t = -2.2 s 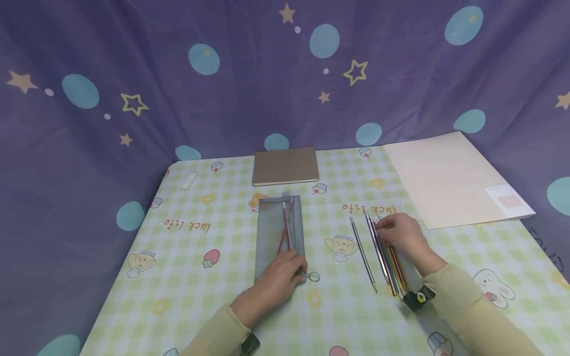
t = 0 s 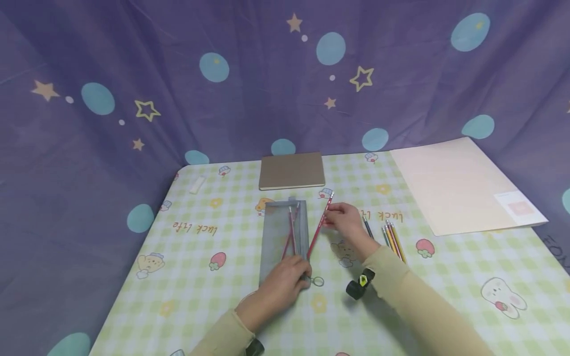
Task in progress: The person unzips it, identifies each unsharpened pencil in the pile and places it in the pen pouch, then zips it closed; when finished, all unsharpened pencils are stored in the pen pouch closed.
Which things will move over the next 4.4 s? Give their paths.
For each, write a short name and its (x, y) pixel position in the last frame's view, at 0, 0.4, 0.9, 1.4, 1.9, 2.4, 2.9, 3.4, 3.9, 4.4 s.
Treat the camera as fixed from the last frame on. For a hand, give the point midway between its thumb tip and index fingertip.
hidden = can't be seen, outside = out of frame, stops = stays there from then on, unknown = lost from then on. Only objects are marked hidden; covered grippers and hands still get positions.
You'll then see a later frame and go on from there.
red unsharpened pencil: (320, 226) (312, 230) (303, 236) (300, 238) (292, 239) stops
right hand: (320, 211) (306, 221) (299, 231) (300, 245) (297, 249) (299, 247) (330, 241) (365, 236) (393, 245) (396, 254)

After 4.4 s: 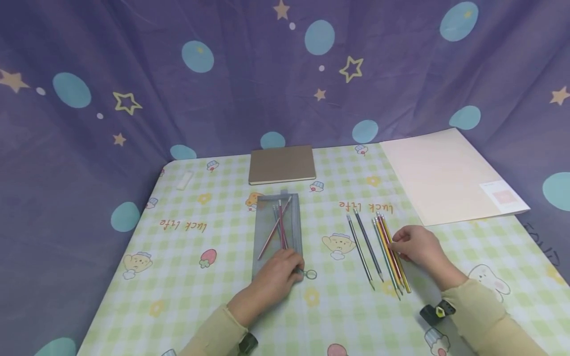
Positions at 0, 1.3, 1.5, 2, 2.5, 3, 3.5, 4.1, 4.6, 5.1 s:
yellow unsharpened pencil: (395, 249) (350, 227) (334, 227) (310, 225) (301, 225) (294, 232) (289, 233) (286, 234) (286, 234) (298, 235)
right hand: (386, 246) (343, 219) (328, 217) (305, 216) (293, 226) (291, 230) (290, 241) (294, 249) (293, 244) (310, 220)

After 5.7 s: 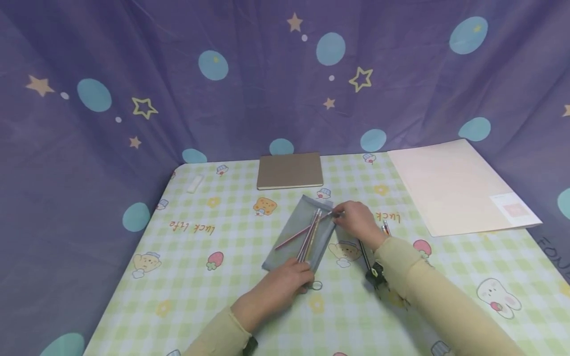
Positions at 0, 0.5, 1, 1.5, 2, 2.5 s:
gray mesh pen pouch: (299, 236) (305, 236) (311, 238) stops
left hand: (302, 290) (289, 284) (275, 264) (267, 259) stops
right hand: (327, 217) (343, 232) (349, 253) (347, 260) (283, 270) (278, 269)

